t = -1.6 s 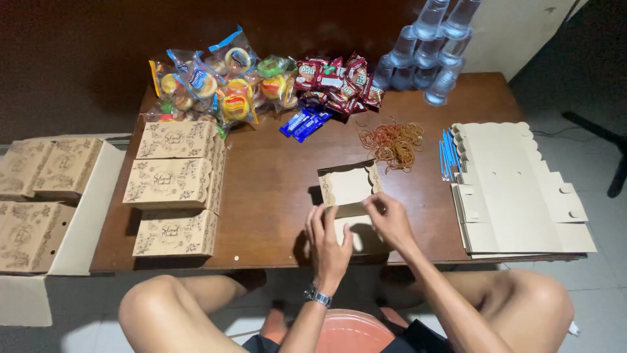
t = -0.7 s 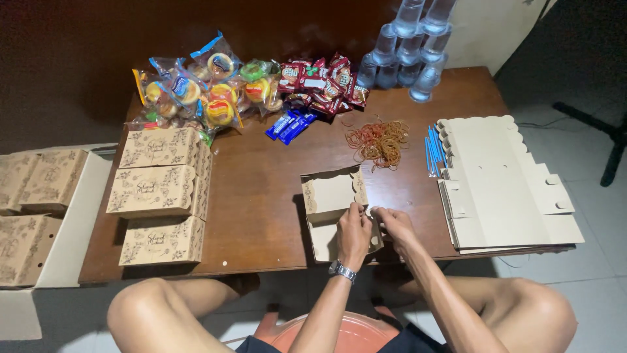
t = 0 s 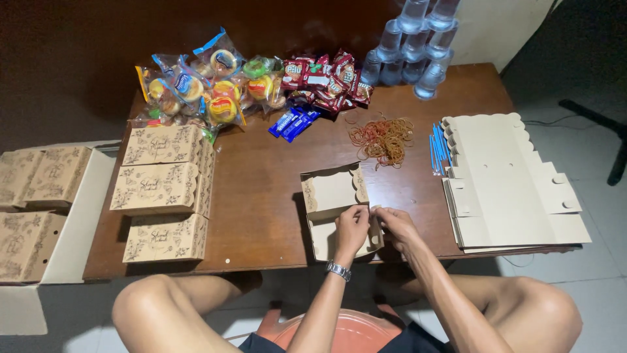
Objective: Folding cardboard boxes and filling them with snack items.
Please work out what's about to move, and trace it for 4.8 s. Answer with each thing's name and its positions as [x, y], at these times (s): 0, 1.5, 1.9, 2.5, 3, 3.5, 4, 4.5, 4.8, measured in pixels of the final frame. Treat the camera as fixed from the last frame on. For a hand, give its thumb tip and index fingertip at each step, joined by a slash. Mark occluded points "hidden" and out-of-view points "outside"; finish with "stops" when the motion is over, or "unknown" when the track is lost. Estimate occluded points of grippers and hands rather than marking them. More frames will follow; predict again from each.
kraft cardboard box with scalloped lid: [335, 211] [332, 211] [333, 218] [343, 225] [338, 231] [338, 232] [339, 232] [339, 234] [341, 237]
left hand: [364, 211]/[369, 209] [352, 208]/[358, 210] [310, 197]/[294, 186] [306, 211]/[304, 177] [307, 205]/[294, 190] [291, 211]/[294, 192] [292, 215]/[293, 199] [309, 211]/[287, 191] [298, 205]/[298, 207]
right hand: [372, 211]/[372, 215] [366, 213]/[370, 210] [361, 219]/[368, 214] [361, 198]/[380, 183] [376, 201]/[369, 175] [378, 198]/[372, 184] [377, 195]/[380, 186] [374, 196]/[375, 177] [369, 197]/[377, 183]

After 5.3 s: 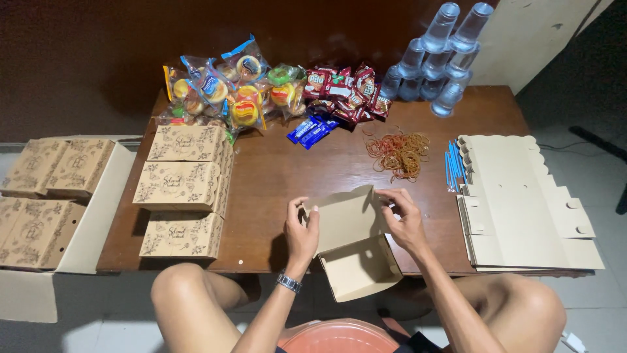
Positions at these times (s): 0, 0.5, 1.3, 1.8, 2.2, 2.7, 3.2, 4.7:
kraft cardboard box with scalloped lid: [353, 242] [357, 246] [367, 245] stops
left hand: [313, 210]/[306, 200] [318, 229]/[320, 197] [325, 226]/[332, 202] [328, 221]/[324, 197] [329, 220]/[321, 197] [327, 218]/[319, 198] [327, 219]/[319, 200] [330, 219]/[325, 207]
right hand: [384, 206]/[377, 191] [387, 210]/[382, 195] [330, 218]/[332, 211] [340, 216]/[341, 206] [338, 216]/[340, 208] [337, 217]/[341, 208] [336, 219]/[343, 213] [336, 220]/[336, 213]

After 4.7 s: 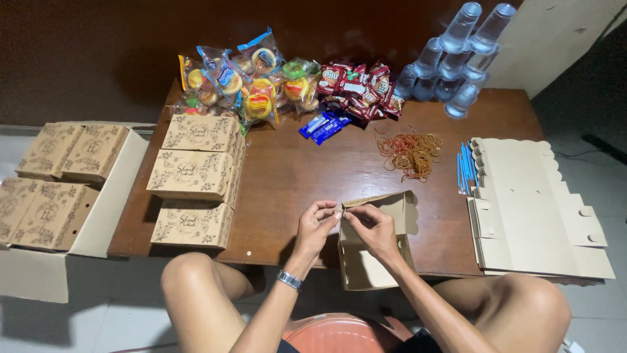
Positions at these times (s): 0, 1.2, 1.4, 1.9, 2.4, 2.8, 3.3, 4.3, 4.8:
kraft cardboard box with scalloped lid: [378, 240] [380, 241] [380, 241] [380, 239] [357, 231] [352, 236] [328, 242] stops
left hand: [340, 216]/[335, 204] [348, 216]/[342, 202] [348, 219]/[342, 205] [344, 215]/[340, 204] [315, 205]/[319, 193] [328, 201]/[321, 185] [362, 209]/[363, 204] [365, 215]/[362, 208] [365, 215]/[365, 208]
right hand: [347, 216]/[346, 210] [354, 211]/[353, 209] [352, 214]/[352, 212] [352, 222]/[342, 212] [393, 205]/[396, 189] [385, 204]/[386, 202] [374, 210]/[371, 208] [365, 214]/[365, 211] [366, 213]/[365, 208]

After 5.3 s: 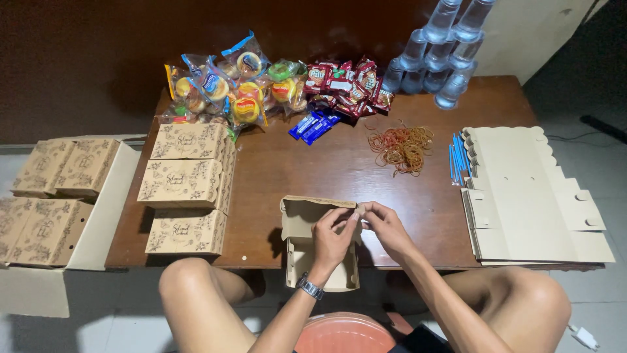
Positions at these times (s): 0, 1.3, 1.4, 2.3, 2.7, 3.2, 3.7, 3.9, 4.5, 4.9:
kraft cardboard box with scalloped lid: [319, 243] [316, 243] [316, 243] [313, 242] [312, 241] [313, 241] [317, 240] [315, 240] [335, 218] [346, 201]
left hand: [358, 215]/[355, 210] [351, 214]/[353, 209] [350, 214]/[354, 209] [350, 212]/[350, 208] [347, 214]/[348, 208] [344, 220]/[352, 210] [307, 237]/[303, 222] [298, 254]/[295, 225] [309, 214]/[312, 205] [326, 196]/[324, 192]
right hand: [358, 211]/[353, 212] [359, 214]/[357, 211] [358, 214]/[356, 212] [356, 212]/[354, 209] [351, 216]/[353, 210] [349, 216]/[355, 199] [336, 237]/[360, 204] [334, 245]/[363, 197] [366, 216]/[358, 204] [373, 199]/[369, 187]

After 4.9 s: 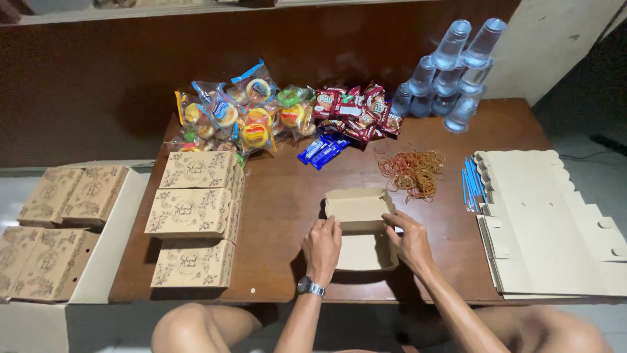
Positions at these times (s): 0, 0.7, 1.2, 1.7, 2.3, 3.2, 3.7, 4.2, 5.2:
yellow pastry in clear wrapper: [256, 135] [261, 118] [272, 122] [371, 271] [348, 250] [361, 237] [347, 251] [353, 252] [356, 254]
left hand: [338, 225]/[335, 220] [266, 150]/[279, 117] [290, 129]/[276, 112] [359, 260]/[348, 286] [354, 255]/[342, 221] [347, 249]/[346, 240] [344, 265]/[325, 233] [345, 262]/[325, 232] [346, 272]/[332, 232]
right hand: [387, 227]/[382, 215] [395, 221]/[397, 205] [394, 215]/[399, 197] [354, 288]/[362, 224] [359, 257]/[355, 235] [373, 236]/[390, 219] [360, 244]/[364, 228] [361, 250]/[363, 231] [366, 259]/[365, 231]

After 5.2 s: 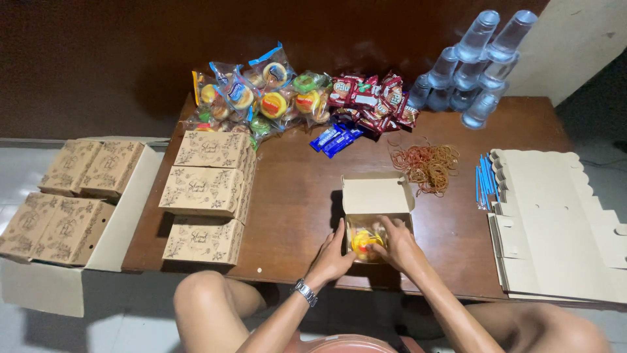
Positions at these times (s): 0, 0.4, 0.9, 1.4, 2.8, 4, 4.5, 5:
blue snack bar packet: [326, 138] [326, 138] [326, 138] [326, 138] [332, 131] [388, 232] [371, 241] [371, 239]
left hand: [355, 258]/[342, 219] [355, 258]/[344, 219] [355, 254]/[344, 218] [358, 252]/[344, 217] [345, 248]/[332, 210] [345, 247]/[340, 211] [354, 259]/[358, 228] [361, 257]/[361, 221]
right hand: [374, 248]/[375, 221] [370, 248]/[378, 226] [366, 244]/[371, 239] [363, 245]/[358, 223] [319, 149]/[307, 135] [386, 243]/[394, 210] [371, 250]/[376, 213] [366, 248]/[370, 226]

